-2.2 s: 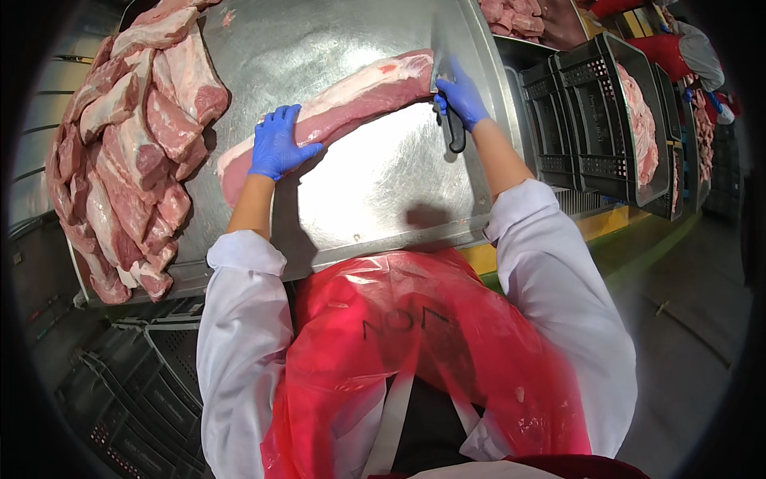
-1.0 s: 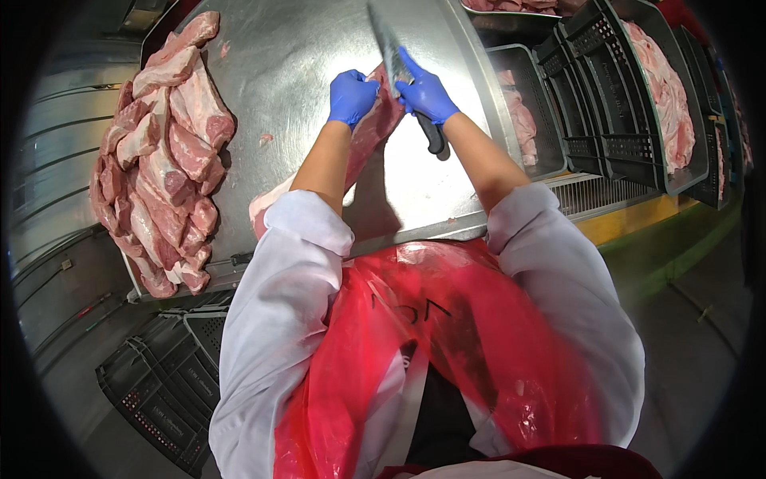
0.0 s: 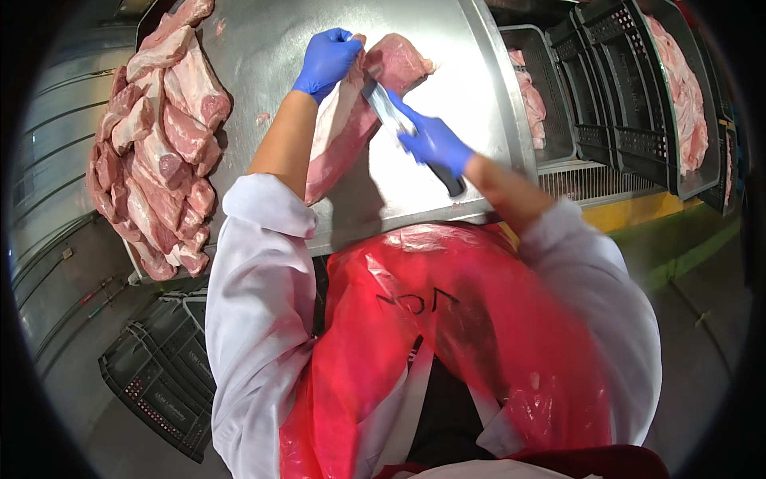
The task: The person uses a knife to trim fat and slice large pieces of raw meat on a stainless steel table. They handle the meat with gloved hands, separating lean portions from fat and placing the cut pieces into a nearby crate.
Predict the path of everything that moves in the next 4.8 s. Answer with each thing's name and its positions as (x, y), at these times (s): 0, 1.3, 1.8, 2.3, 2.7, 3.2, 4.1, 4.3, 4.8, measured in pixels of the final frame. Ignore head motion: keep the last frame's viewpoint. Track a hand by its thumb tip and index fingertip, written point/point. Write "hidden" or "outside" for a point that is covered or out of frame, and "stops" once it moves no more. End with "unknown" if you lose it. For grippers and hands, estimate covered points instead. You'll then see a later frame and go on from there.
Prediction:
black-handled knife: (399, 125) (380, 170) (349, 115) (357, 171) (349, 199) (306, 172) (289, 228) (277, 221) (427, 149)
long pork loin: (349, 126) (348, 135) (348, 133) (346, 129) (357, 129) (361, 113) (332, 147) (330, 146) (324, 143)
long strip of fat: (354, 72) (302, 96) (316, 123) (314, 126) (300, 136) (253, 175) (173, 254) (168, 248) (147, 219)
left hand: (361, 41)/(359, 50) (253, 51)/(262, 44) (311, 128)/(308, 108) (312, 99)/(308, 98) (290, 107)/(293, 94) (235, 140)/(239, 123) (97, 225)/(98, 218) unknown
right hand: (400, 136)/(391, 97) (390, 186)/(372, 145) (344, 124)/(341, 87) (352, 171)/(340, 134) (348, 200)/(337, 158) (310, 187)/(301, 150) (290, 230)/(271, 202) (273, 226)/(256, 197) (417, 174)/(426, 136)

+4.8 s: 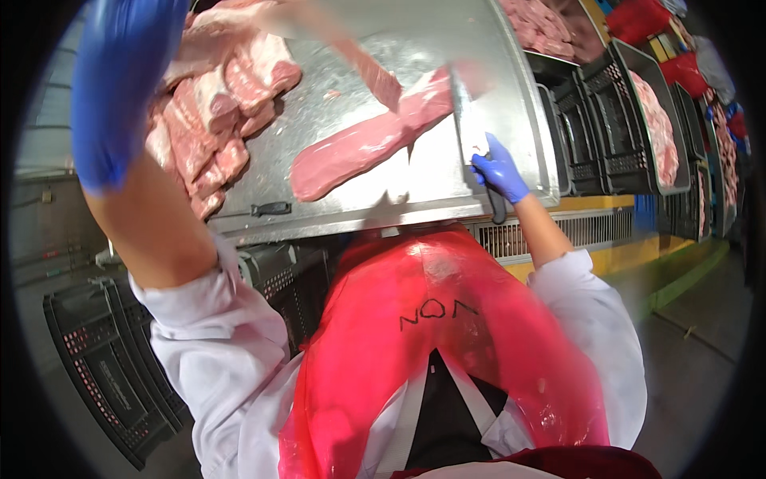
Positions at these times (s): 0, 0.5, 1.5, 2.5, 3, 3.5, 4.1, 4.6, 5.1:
black-handled knife: (474, 141) (505, 174) (478, 167) (477, 161) (468, 150) (469, 151) (507, 152) (459, 178) (451, 160)
long strip of fat: (329, 34) (385, 164) (414, 180) (423, 188) (392, 180) (316, 181) (399, 166) (410, 177) (375, 182)
small lean meat piece: hidden hidden (495, 141) (479, 136) (510, 130) (530, 127) stops
left hand: (165, 10)/outside (414, 166)/(406, 154) (420, 184)/(415, 189) (418, 207)/(413, 211) (373, 201)/(375, 199) (294, 180)/(300, 177) (361, 199)/(362, 192) (414, 188)/(408, 187) (366, 174)/(364, 171)
right hand: (466, 159)/(471, 134) (518, 189)/(511, 169) (504, 184)/(490, 165) (496, 179)/(484, 157) (490, 167)/(477, 147) (493, 171)/(481, 150) (519, 167)/(511, 147) (484, 192)/(470, 174) (474, 175)/(459, 156)

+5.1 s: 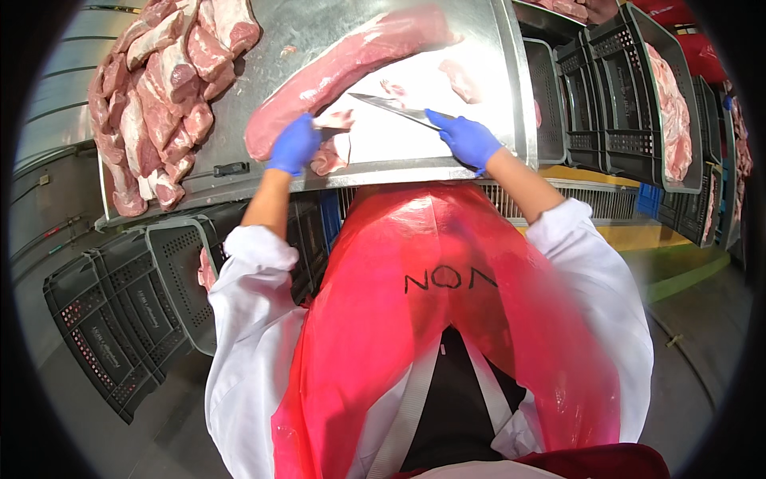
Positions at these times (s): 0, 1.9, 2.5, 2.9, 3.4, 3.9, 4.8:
black-handled knife: (416, 116) (498, 110) (454, 123) (421, 27) (462, 12) (442, 43) (425, 53)
long pork loin: (339, 72) (339, 72) (339, 72) (332, 71) (382, 91) (375, 80) (394, 74)
left hand: (321, 129)/(322, 125) (415, 117)/(417, 110) (199, 252)/(179, 247) (308, 111)/(282, 81) (355, 131)/(345, 84) (359, 127)/(346, 86) (401, 36)/(396, 43)
right hand: (442, 135)/(427, 112) (508, 134)/(499, 128) (466, 135)/(466, 123) (414, 14)/(415, 19) (454, 10)/(460, 2) (441, 56)/(451, 32) (424, 54)/(424, 26)

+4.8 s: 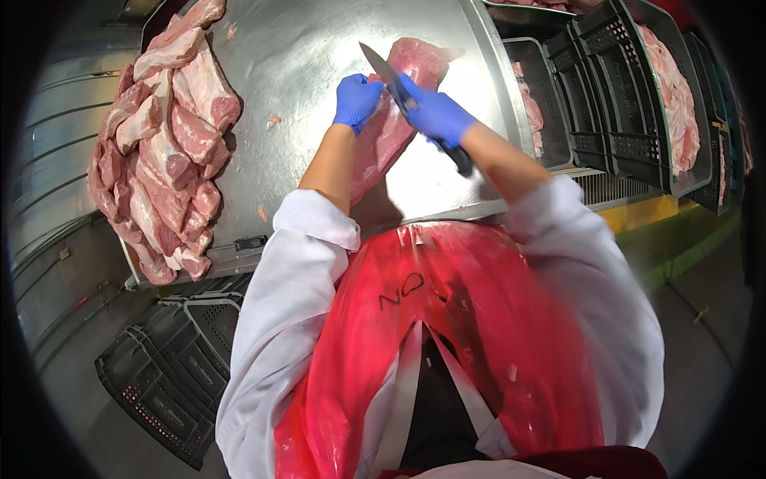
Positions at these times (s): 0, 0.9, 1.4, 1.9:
black-handled knife: (409, 105) (395, 139) (385, 182) (361, 181)
long pork loin: (383, 129) (369, 149) (356, 166) (323, 183)
thin strip of fat: hidden (363, 88) (338, 113) (296, 151)
left hand: (381, 85)/(377, 93) (366, 71)/(362, 81) (334, 56)/(334, 73) (286, 65)/(291, 87)
right hand: (409, 109)/(402, 72) (386, 132)/(381, 99) (390, 191)/(380, 152) (359, 189)/(355, 149)

